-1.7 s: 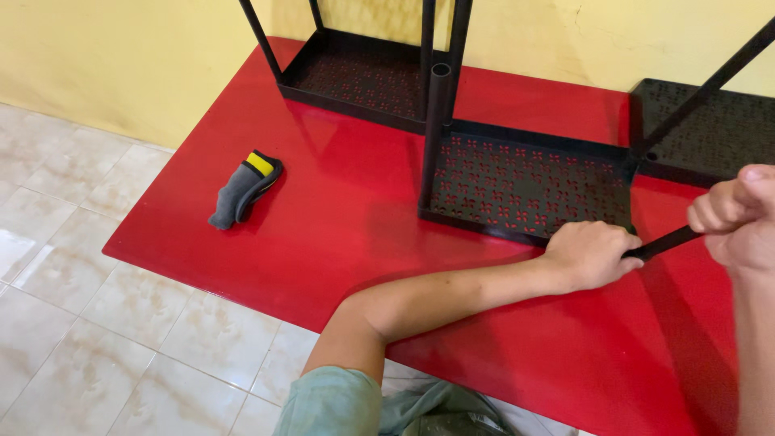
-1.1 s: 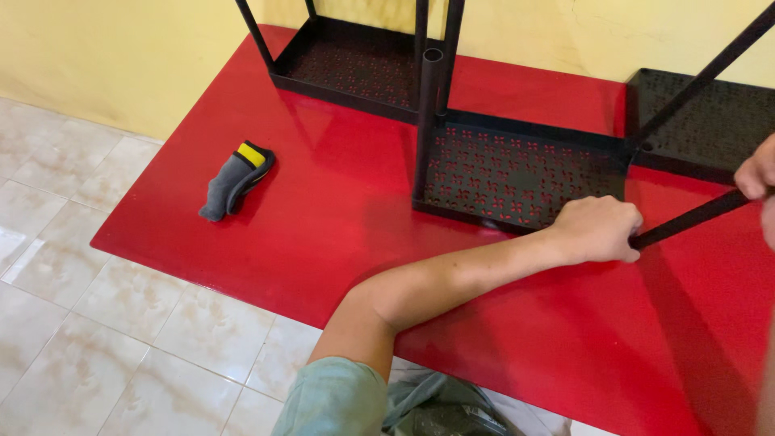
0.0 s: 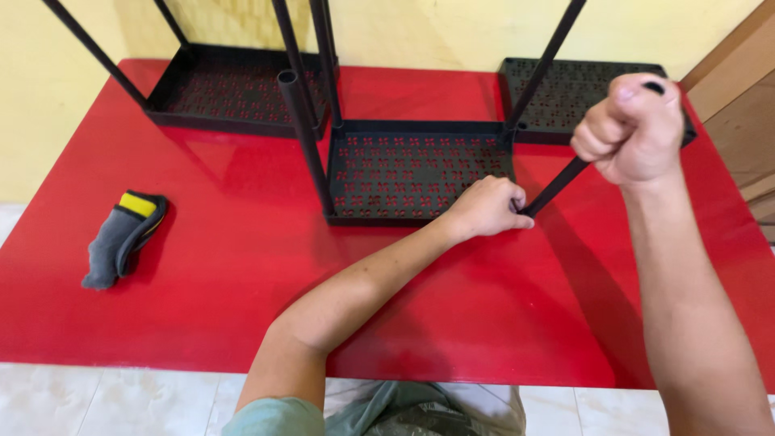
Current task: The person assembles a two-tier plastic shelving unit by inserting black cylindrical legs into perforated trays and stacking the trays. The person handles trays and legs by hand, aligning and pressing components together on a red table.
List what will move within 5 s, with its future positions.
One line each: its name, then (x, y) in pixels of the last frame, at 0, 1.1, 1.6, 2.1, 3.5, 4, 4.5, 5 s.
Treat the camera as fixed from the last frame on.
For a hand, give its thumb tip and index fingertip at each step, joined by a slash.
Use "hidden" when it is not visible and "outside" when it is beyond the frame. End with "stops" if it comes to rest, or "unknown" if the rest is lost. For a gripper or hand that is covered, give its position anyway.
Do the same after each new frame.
black perforated tray: (581, 99) (581, 99) (581, 99) (581, 99) (581, 99) (581, 99) (585, 106) (614, 128)
left hand: (530, 224)/(520, 213) (528, 225)/(512, 211) (529, 227)/(511, 212) (526, 226)/(514, 213) (626, 265)/(594, 251) (623, 162)/(591, 112) (591, 153)/(551, 111) (585, 137)/(539, 109)
right hand: (630, 84)/(654, 127) (555, 157)/(558, 193) (552, 170)/(563, 196) (549, 157)/(550, 183) (643, 188)/(643, 179) (672, 146)/(698, 116) (662, 159)/(687, 133) (664, 186)/(712, 154)

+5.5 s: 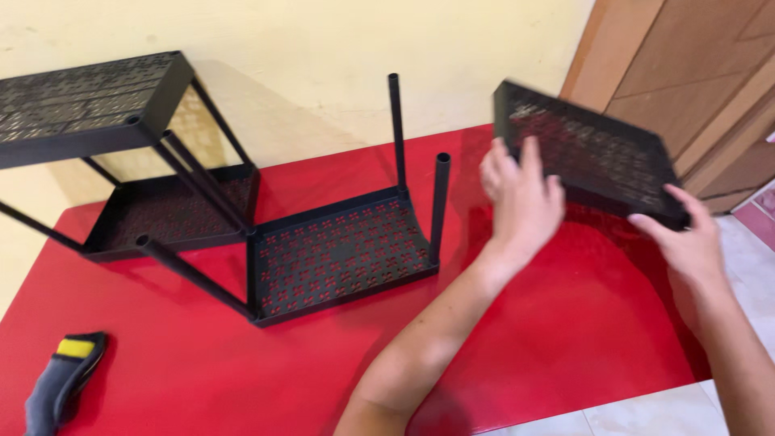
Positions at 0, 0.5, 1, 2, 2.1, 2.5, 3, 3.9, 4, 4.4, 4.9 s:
black perforated tray: (587, 153) (544, 69) (335, 100) (322, 121) (322, 119) (318, 124) (314, 119) (356, 108) (359, 110) (369, 106) (338, 110)
left hand: (552, 179)/(527, 139) (429, 168)/(417, 115) (161, 232)/(105, 190) (162, 247)/(117, 211) (161, 248)/(116, 212) (160, 247)/(117, 214) (169, 223)/(136, 188) (216, 202)/(191, 160) (217, 203)/(193, 162) (213, 202)/(181, 161) (400, 213)/(398, 149)
right hand: (635, 219)/(665, 189) (626, 161)/(622, 155) (436, 155)/(451, 101) (417, 166)/(433, 127) (418, 165)/(434, 129) (411, 169)/(425, 122) (431, 173)/(426, 117) (475, 163)/(482, 114) (475, 164)/(481, 114) (492, 167)/(493, 114) (474, 168)/(472, 114)

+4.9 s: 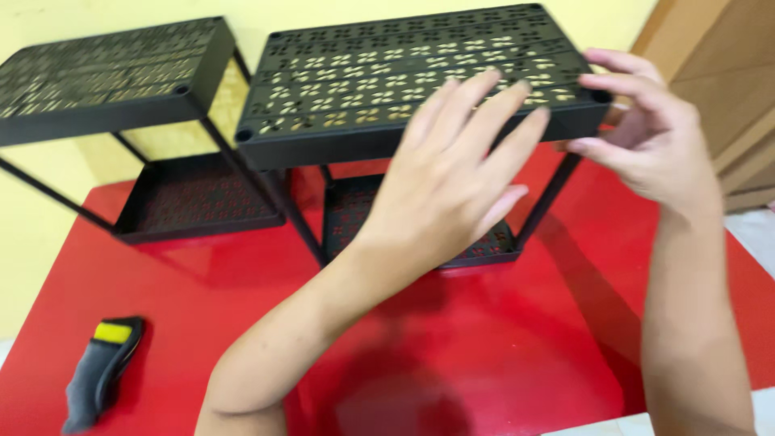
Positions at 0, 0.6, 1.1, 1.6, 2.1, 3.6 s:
black cylindrical leg: (550, 194) (550, 188) (550, 190) (541, 193) (542, 207) (532, 222)
black perforated tray: (409, 79) (400, 77) (401, 79) (393, 85) (392, 90) (396, 84)
left hand: (507, 191)/(528, 117) (545, 139)/(581, 79) (556, 144)/(590, 81) (544, 153)/(578, 87) (555, 150)/(573, 86) (536, 156)/(575, 99)
right hand: (571, 146)/(584, 84) (564, 164)/(550, 145) (562, 169)/(547, 147) (564, 163)/(541, 150) (607, 97)/(548, 157) (546, 177)/(542, 193)

